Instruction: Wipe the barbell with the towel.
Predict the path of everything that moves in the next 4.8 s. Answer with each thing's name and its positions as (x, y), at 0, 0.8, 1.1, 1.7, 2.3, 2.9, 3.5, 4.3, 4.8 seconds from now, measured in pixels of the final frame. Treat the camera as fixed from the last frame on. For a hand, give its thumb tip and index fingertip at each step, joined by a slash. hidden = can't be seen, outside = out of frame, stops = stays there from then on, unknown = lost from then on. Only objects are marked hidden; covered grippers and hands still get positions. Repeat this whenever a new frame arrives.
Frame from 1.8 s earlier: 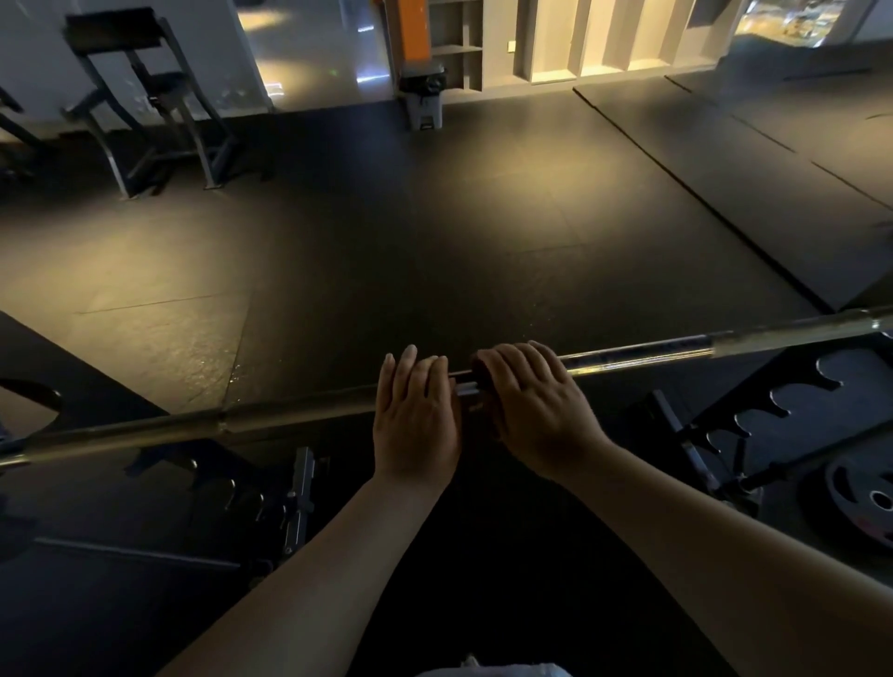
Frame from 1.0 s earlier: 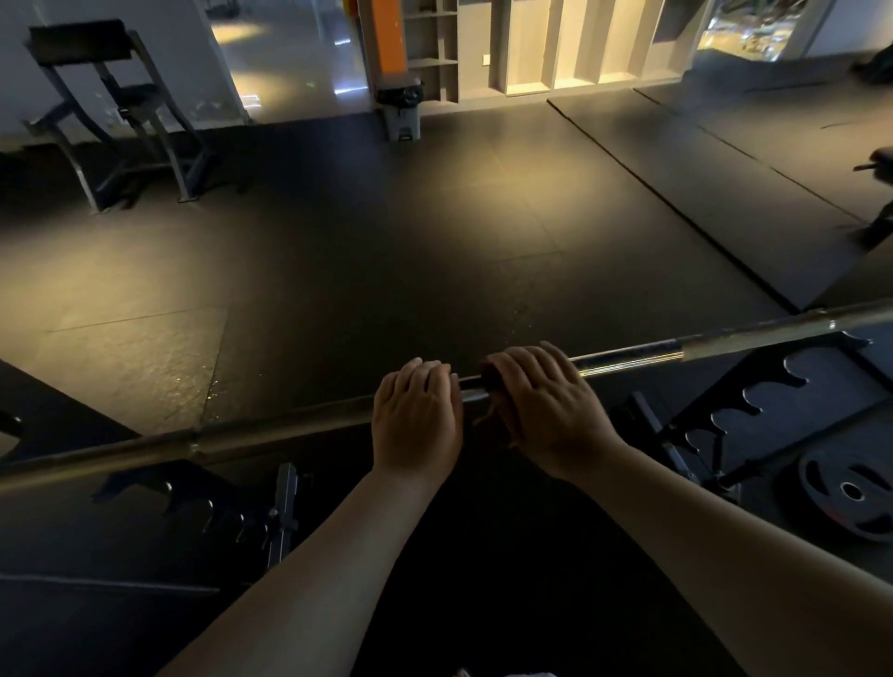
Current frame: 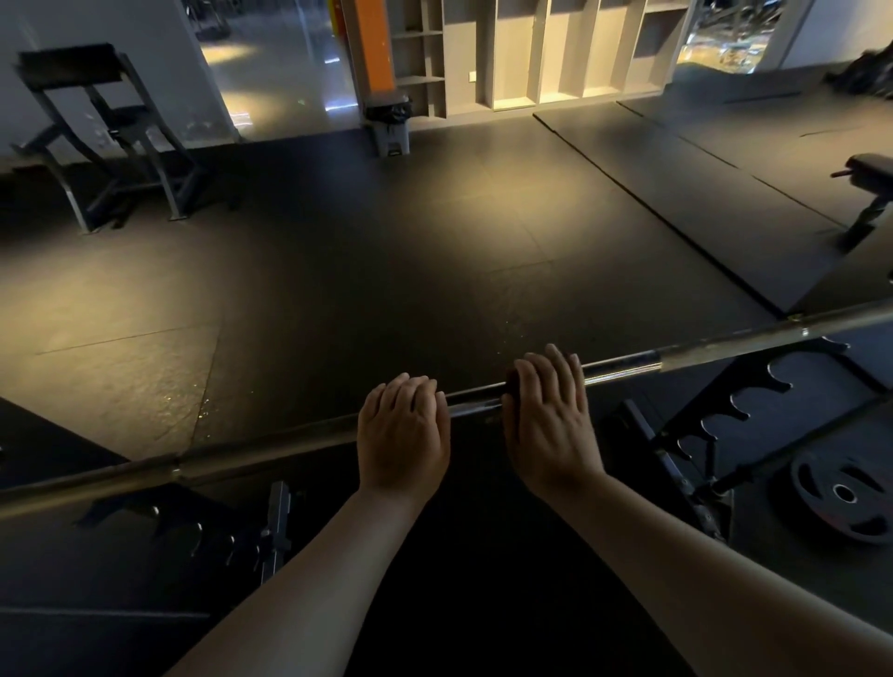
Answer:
dark brown towel: (513, 382) (527, 377) (550, 376) (532, 374) (572, 371) (613, 358) (581, 368) (566, 368) (559, 371)
left hand: (438, 398)/(430, 394) (440, 396)/(433, 393) (440, 395)/(434, 393) (437, 395)/(435, 394) (443, 394)/(437, 394) (449, 391)/(446, 393) (443, 390)/(443, 393) (445, 389)/(442, 394) (452, 393)/(451, 398)
right hand: (510, 396)/(519, 367) (522, 383)/(526, 364) (554, 374)/(554, 358) (535, 377)/(531, 366) (578, 374)/(574, 355) (608, 362)/(609, 344) (590, 375)/(584, 353) (575, 382)/(569, 355) (567, 383)/(565, 350)

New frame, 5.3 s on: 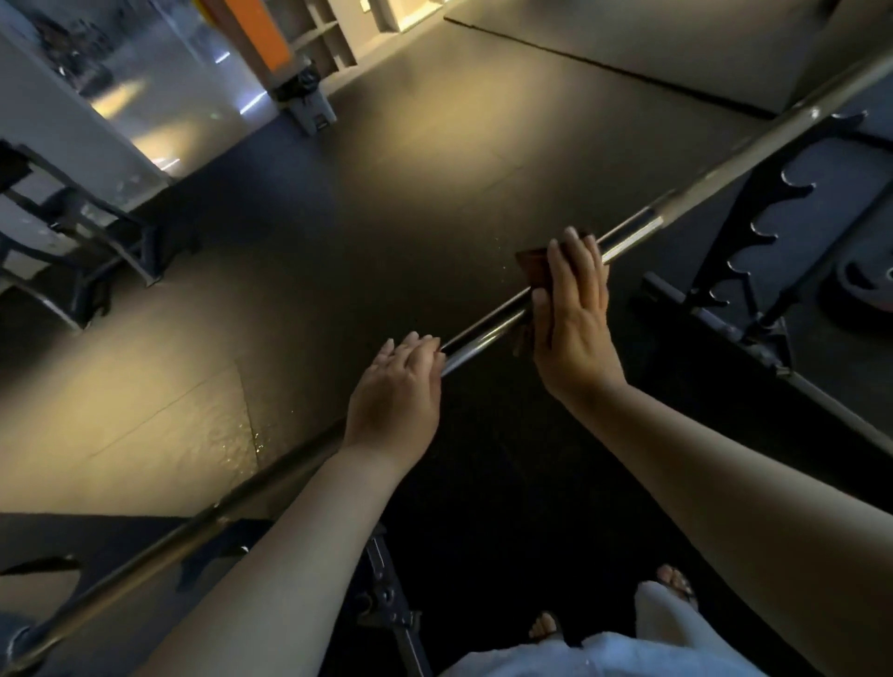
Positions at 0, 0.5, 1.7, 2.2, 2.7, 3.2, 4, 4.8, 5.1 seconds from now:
dark brown towel: (540, 268) (490, 307) (444, 345) (450, 336) (481, 311) (533, 277) (614, 227) (579, 242) (568, 251)
left hand: (432, 355)/(430, 334) (428, 362)/(438, 339) (386, 391)/(401, 383) (396, 396)/(410, 360) (405, 385)/(419, 351) (426, 372)/(439, 337) (478, 339)/(493, 301) (493, 326)/(504, 297) (487, 332)/(497, 301)
right hand: (541, 290)/(556, 244) (483, 340)/(509, 289) (393, 394)/(410, 347) (420, 384)/(425, 341) (475, 330)/(481, 291) (516, 295)/(554, 261) (584, 246)/(644, 213) (577, 256)/(568, 236) (560, 263)/(551, 257)

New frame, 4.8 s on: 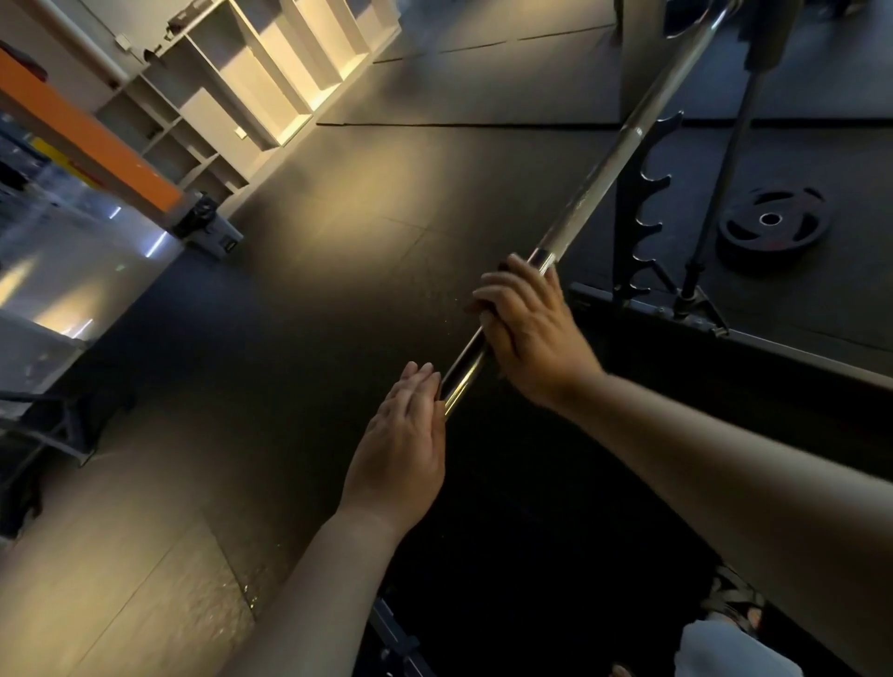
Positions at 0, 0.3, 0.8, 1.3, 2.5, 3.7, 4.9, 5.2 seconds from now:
dark brown towel: (488, 297) (481, 309) (464, 331) (446, 359) (385, 451) (419, 422) (462, 351) (477, 319)
left hand: (437, 407)/(439, 371) (433, 415)/(434, 378) (423, 428)/(426, 390) (396, 471)/(392, 420) (332, 552)/(338, 511) (366, 496)/(372, 458) (414, 445)/(417, 402) (419, 437)/(423, 398)
right hand: (491, 312)/(477, 294) (478, 323)/(469, 318) (473, 334)/(462, 326) (443, 369)/(441, 348) (385, 465)/(377, 428) (400, 490)/(403, 424) (447, 409)/(450, 349) (453, 369)/(459, 321)

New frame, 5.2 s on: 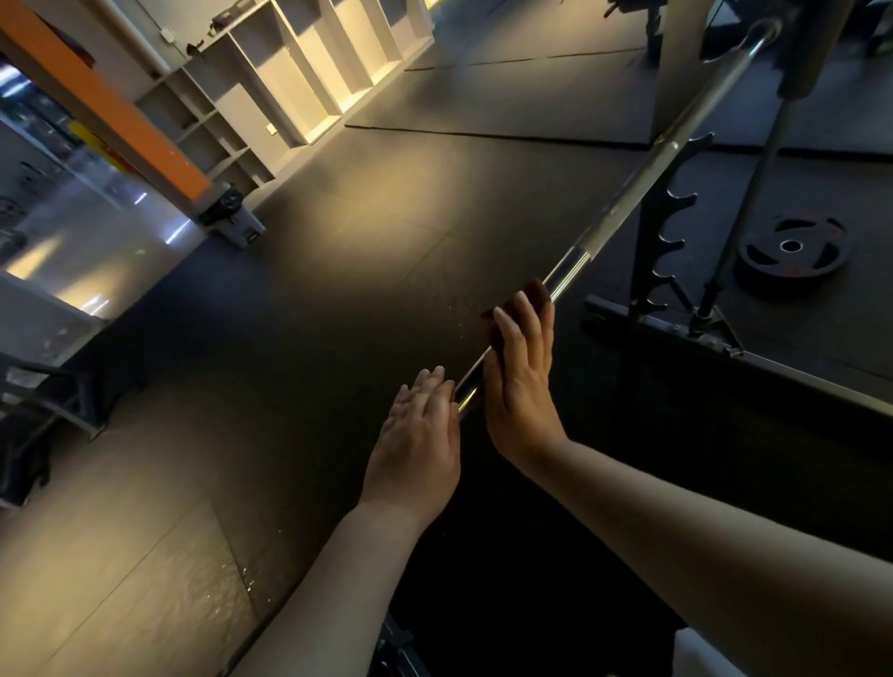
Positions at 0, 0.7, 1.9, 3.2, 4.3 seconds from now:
dark brown towel: (513, 307) (540, 281) (538, 296) (439, 403) (528, 291)
left hand: (454, 411)/(456, 378) (469, 393)/(471, 357) (458, 412)/(458, 369) (373, 501)/(371, 466) (504, 357)/(494, 325)
right hand: (488, 352)/(496, 308) (519, 306)/(551, 262) (508, 332)/(553, 283) (431, 462)/(416, 406) (544, 290)/(522, 272)

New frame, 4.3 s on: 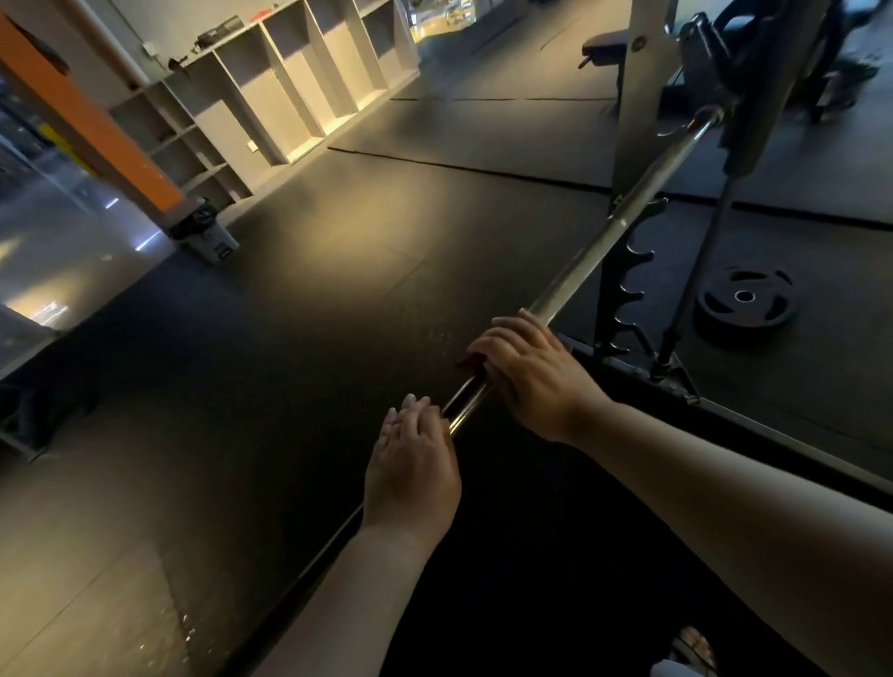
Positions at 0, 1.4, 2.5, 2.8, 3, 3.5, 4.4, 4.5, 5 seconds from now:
dark brown towel: (476, 363) (535, 298) (536, 293) (534, 303) (536, 300) (530, 315) (532, 310) (547, 290) (540, 295)
left hand: (446, 434)/(439, 397) (534, 339)/(513, 316) (531, 322)/(516, 300) (525, 327)/(512, 315) (528, 326)/(513, 317) (541, 329)/(515, 315) (526, 339)/(507, 328) (523, 335)/(510, 325) (526, 330)/(512, 320)
right hand: (491, 364)/(471, 342) (544, 295)/(530, 279) (546, 293)/(534, 282) (535, 299)/(523, 293) (540, 293)/(533, 290) (526, 311)/(514, 303) (528, 289)/(531, 301) (545, 270)/(547, 284) (542, 283)/(531, 287)

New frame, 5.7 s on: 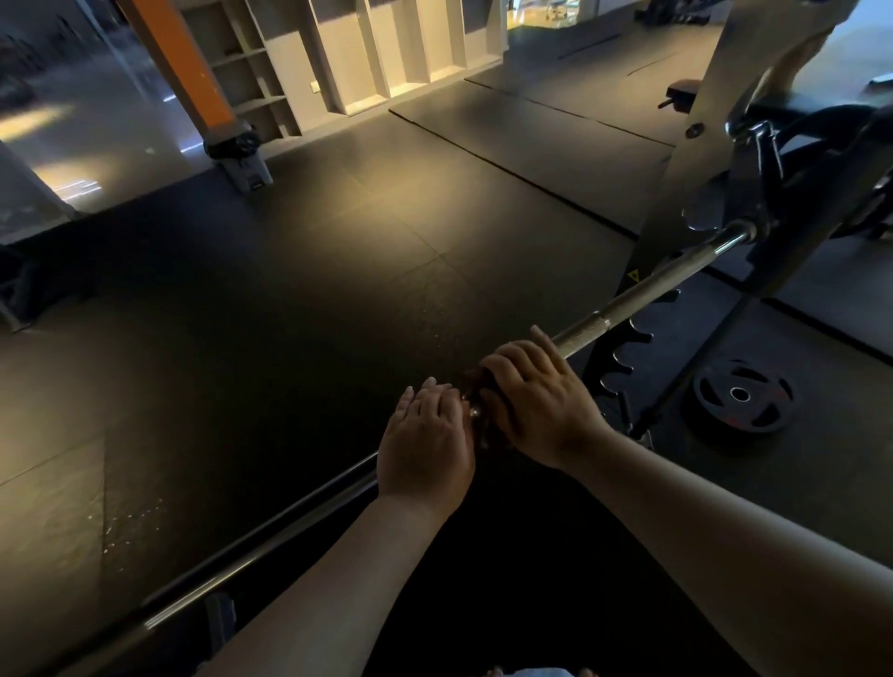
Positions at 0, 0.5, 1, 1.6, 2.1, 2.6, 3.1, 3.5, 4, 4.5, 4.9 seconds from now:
dark brown towel: (479, 384) (497, 366) (495, 371) (487, 380) (519, 353) (552, 329) (559, 321) (531, 342) (489, 384) (503, 361) (494, 369)
left hand: (465, 414)/(458, 391) (464, 415)/(458, 394) (467, 412)/(458, 393) (480, 410)/(468, 384) (477, 409)/(470, 388) (483, 399)/(476, 395) (487, 393)/(478, 390) (488, 400)/(480, 394) (472, 412)/(465, 381) (475, 410)/(463, 380) (474, 403)/(470, 382)
right hand: (487, 388)/(490, 365) (508, 369)/(505, 344) (494, 381)/(491, 362) (503, 397)/(495, 361) (530, 357)/(521, 340) (563, 330)/(553, 317) (561, 330)/(555, 316) (530, 358)/(529, 335) (496, 403)/(482, 366) (481, 424)/(478, 373) (484, 406)/(490, 366)

